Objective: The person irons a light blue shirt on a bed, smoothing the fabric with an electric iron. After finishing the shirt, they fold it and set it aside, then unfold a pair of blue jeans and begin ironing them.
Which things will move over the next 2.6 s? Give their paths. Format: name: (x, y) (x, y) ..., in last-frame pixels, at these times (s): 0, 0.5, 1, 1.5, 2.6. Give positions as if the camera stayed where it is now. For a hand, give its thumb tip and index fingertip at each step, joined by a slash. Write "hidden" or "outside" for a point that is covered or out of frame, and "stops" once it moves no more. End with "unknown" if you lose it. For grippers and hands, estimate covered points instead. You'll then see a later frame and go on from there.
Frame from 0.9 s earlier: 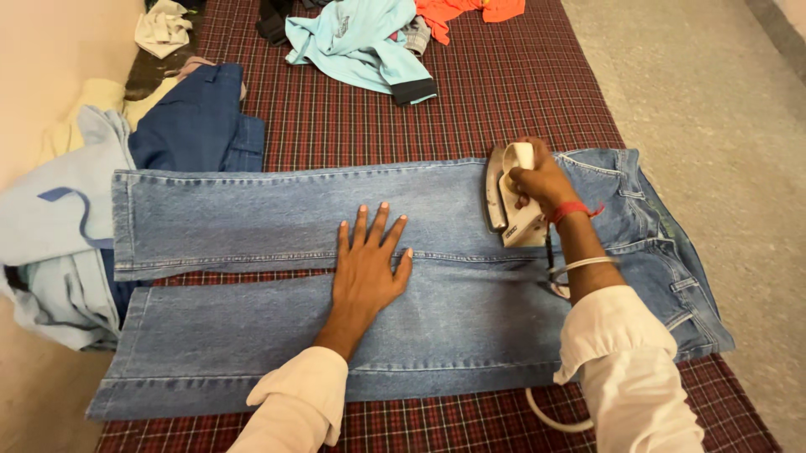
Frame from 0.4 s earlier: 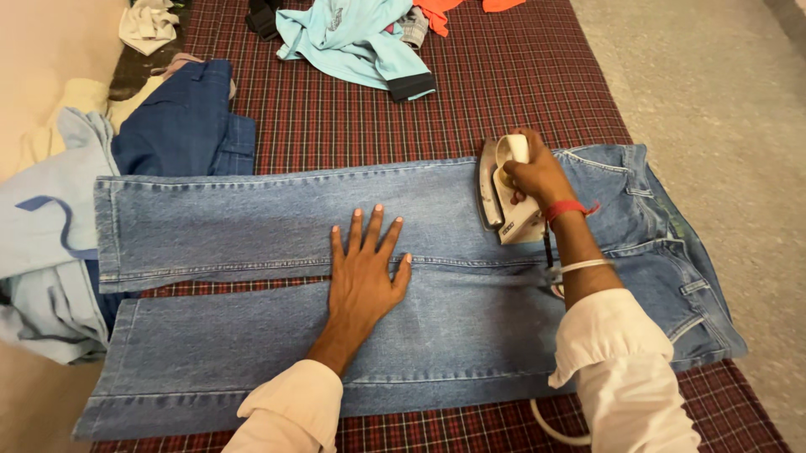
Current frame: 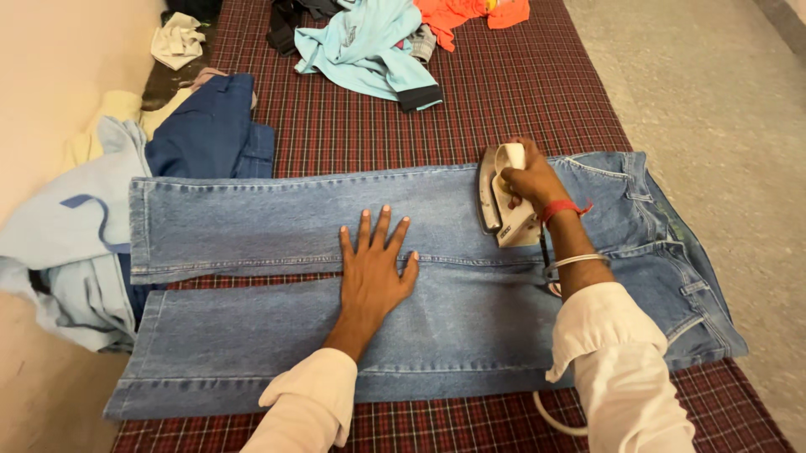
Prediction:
white electric iron: (509, 196) (501, 203) (496, 204) (485, 213) (473, 210)
left hand: (413, 255)/(404, 217) (372, 250)/(361, 213) stops
right hand: (506, 174)/(511, 143) (497, 178)/(500, 150) (491, 181)/(494, 153) (481, 191)/(480, 160) (470, 188)/(466, 158)

